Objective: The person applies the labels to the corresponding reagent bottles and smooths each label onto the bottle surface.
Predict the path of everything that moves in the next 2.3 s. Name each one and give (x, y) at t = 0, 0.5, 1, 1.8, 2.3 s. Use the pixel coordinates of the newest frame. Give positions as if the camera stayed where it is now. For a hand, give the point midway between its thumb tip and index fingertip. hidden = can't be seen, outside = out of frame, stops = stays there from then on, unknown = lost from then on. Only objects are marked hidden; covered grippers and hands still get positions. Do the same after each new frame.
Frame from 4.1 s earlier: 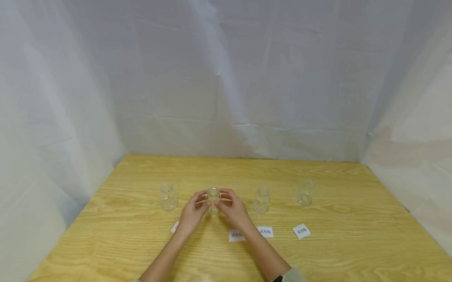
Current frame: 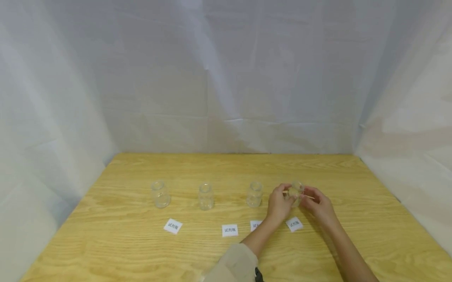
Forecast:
right hand: (293, 190) (293, 191) (294, 191) (297, 191) (308, 184)

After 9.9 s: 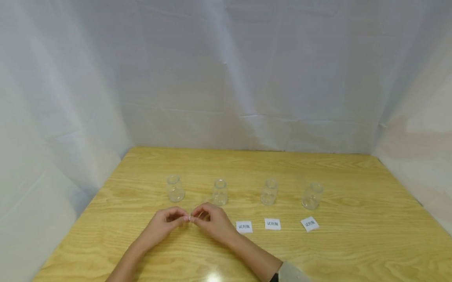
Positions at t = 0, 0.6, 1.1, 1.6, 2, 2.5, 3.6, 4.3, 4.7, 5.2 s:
blank label backing paper: hidden hidden hidden hidden hidden (188, 219) (182, 217) (167, 215) (165, 220) (166, 224)
left hand: (184, 215) (185, 215) (185, 216) (184, 215) (182, 215) (181, 215) (172, 213) (157, 212) (153, 216) (150, 214)
right hand: (187, 215) (187, 216) (187, 216) (190, 214) (192, 213) (195, 213) stops

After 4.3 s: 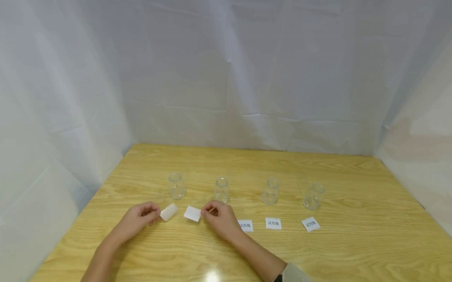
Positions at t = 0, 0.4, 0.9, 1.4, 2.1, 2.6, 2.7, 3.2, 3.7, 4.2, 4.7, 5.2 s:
white printed label: (193, 214) (193, 214) (192, 214) (192, 213) (192, 208) (194, 212) (194, 212) (192, 210) (189, 207) (188, 206) (182, 201) (178, 197)
left hand: (158, 210) (155, 213) (151, 211) (158, 202) (186, 210) (189, 212) (189, 212) (185, 208) (179, 204) (177, 203) (170, 197) (168, 194)
right hand: (197, 210) (197, 210) (197, 210) (197, 210) (196, 207) (191, 209) (191, 209) (190, 208) (193, 204) (190, 203) (185, 197) (181, 194)

